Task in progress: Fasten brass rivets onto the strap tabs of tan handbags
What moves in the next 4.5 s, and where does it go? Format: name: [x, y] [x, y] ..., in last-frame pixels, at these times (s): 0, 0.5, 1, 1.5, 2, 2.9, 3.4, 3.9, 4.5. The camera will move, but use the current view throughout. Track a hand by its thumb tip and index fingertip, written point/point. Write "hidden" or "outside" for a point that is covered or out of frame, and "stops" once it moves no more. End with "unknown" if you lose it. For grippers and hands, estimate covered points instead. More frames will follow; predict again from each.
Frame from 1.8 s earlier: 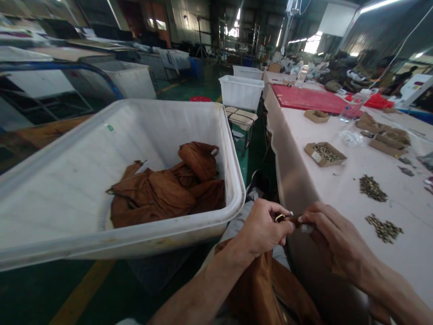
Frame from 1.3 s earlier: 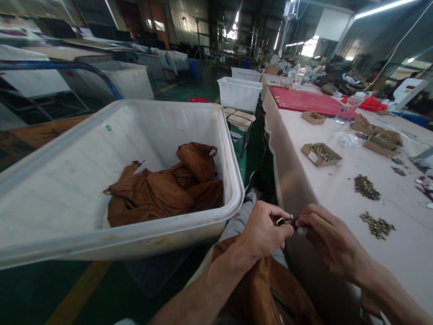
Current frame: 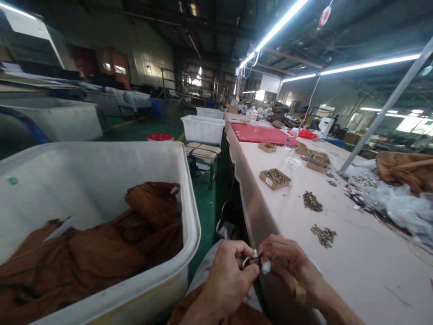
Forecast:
tan handbag with wrapped handle: [237, 314] outside outside outside [262, 318] outside outside outside outside
brass rivet cap: hidden hidden hidden hidden hidden hidden [334, 247] [334, 249] [285, 278]
left hand: [258, 269]/[255, 263] [262, 275]/[261, 269] [262, 277]/[258, 270] [256, 266]/[255, 257] [253, 242]/[252, 245] [280, 265]/[277, 267] [287, 286]/[284, 282] [292, 291]/[290, 290] [287, 297]/[286, 292]
right hand: [269, 264]/[267, 270] [270, 268]/[270, 270] [267, 268]/[268, 265] [277, 260]/[271, 260] [279, 251]/[272, 242] [333, 248]/[334, 251] [333, 252]/[337, 258] [337, 256]/[341, 261] [300, 289]/[294, 290]

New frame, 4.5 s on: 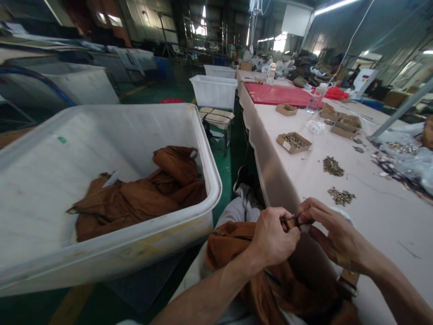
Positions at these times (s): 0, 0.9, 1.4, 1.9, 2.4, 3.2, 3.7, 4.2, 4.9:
tan handbag with wrapped handle: [281, 280] [281, 283] [285, 278] [284, 284] [282, 284] [283, 289] [276, 297] [268, 289] [254, 293]
left hand: [296, 233]/[296, 230] [294, 237]/[294, 232] [298, 237]/[297, 224] [299, 236]/[295, 223] [298, 234]/[294, 223] [295, 224]/[288, 233] [280, 219]/[276, 230] [265, 213]/[264, 214] [236, 221]/[238, 218]
right hand: [310, 228]/[305, 228] [302, 231]/[299, 226] [301, 230]/[302, 225] [300, 231]/[301, 224] [302, 234]/[299, 225] unknown

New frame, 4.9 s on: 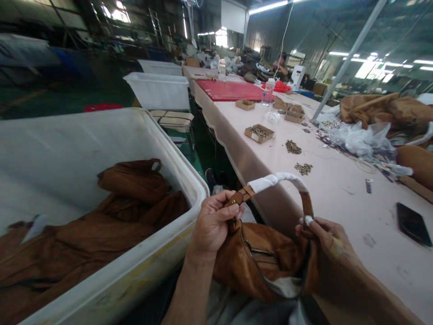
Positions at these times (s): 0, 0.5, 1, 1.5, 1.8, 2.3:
tan handbag with wrapped handle: [267, 260] [261, 262] [257, 272] [254, 275] [250, 278] [246, 273]
left hand: [239, 207]/[239, 205] [239, 207]/[240, 209] [247, 213]/[243, 215] [244, 211]/[244, 213] [247, 211]/[247, 213] [242, 214]/[242, 213]
right hand: [306, 221]/[301, 226] [305, 217]/[301, 218] [307, 220]/[302, 222] [304, 300]/[285, 238] [288, 284]/[273, 244] unknown

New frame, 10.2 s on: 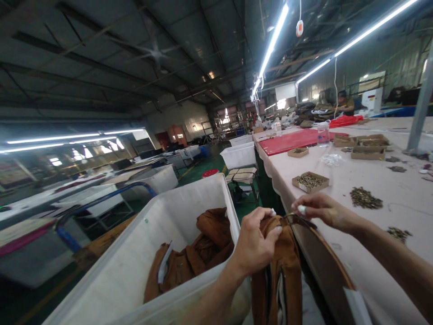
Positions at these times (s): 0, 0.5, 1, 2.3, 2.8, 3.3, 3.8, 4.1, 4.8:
tan handbag with wrapped handle: [277, 275] [277, 287] [276, 287] [292, 264] [288, 262] [280, 258] [275, 265] [276, 266] [278, 260]
left hand: [280, 229]/[277, 217] [284, 228]/[287, 220] [291, 232]/[290, 233] [302, 244]/[303, 251] [296, 248]/[297, 255] [288, 245]/[290, 250] [282, 248]/[284, 254] stops
right hand: [299, 211]/[294, 214] [305, 232]/[301, 229] [301, 235]/[295, 230] [403, 230]/[402, 229] [350, 195]/[359, 197] [346, 199]/[352, 201] [348, 200]/[354, 203] [346, 200]/[352, 203] [334, 205]/[345, 208]

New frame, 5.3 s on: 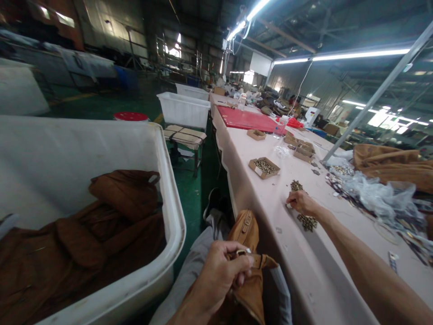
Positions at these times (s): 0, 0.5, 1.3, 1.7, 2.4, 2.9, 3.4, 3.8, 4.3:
tan handbag with wrapped handle: [244, 278] [244, 284] [248, 282] outside outside outside outside outside outside
brass rivet post: hidden hidden hidden [292, 208] [257, 265] [260, 268] [262, 270] hidden hidden
left hand: [256, 260]/[253, 264] [255, 264]/[252, 273] [259, 264]/[257, 274] [256, 272]/[257, 277] [256, 269]/[257, 268] [259, 275]/[260, 273] [260, 284]/[266, 279] [255, 278]/[253, 275] [264, 270]/[276, 253]
right hand: [286, 205]/[289, 206] [288, 206]/[290, 208] [293, 207]/[291, 209] [293, 212]/[293, 213] [268, 272]/[259, 271] [266, 277]/[266, 278] [266, 282]/[268, 274] [280, 279]/[273, 265] [297, 275]/[295, 275]

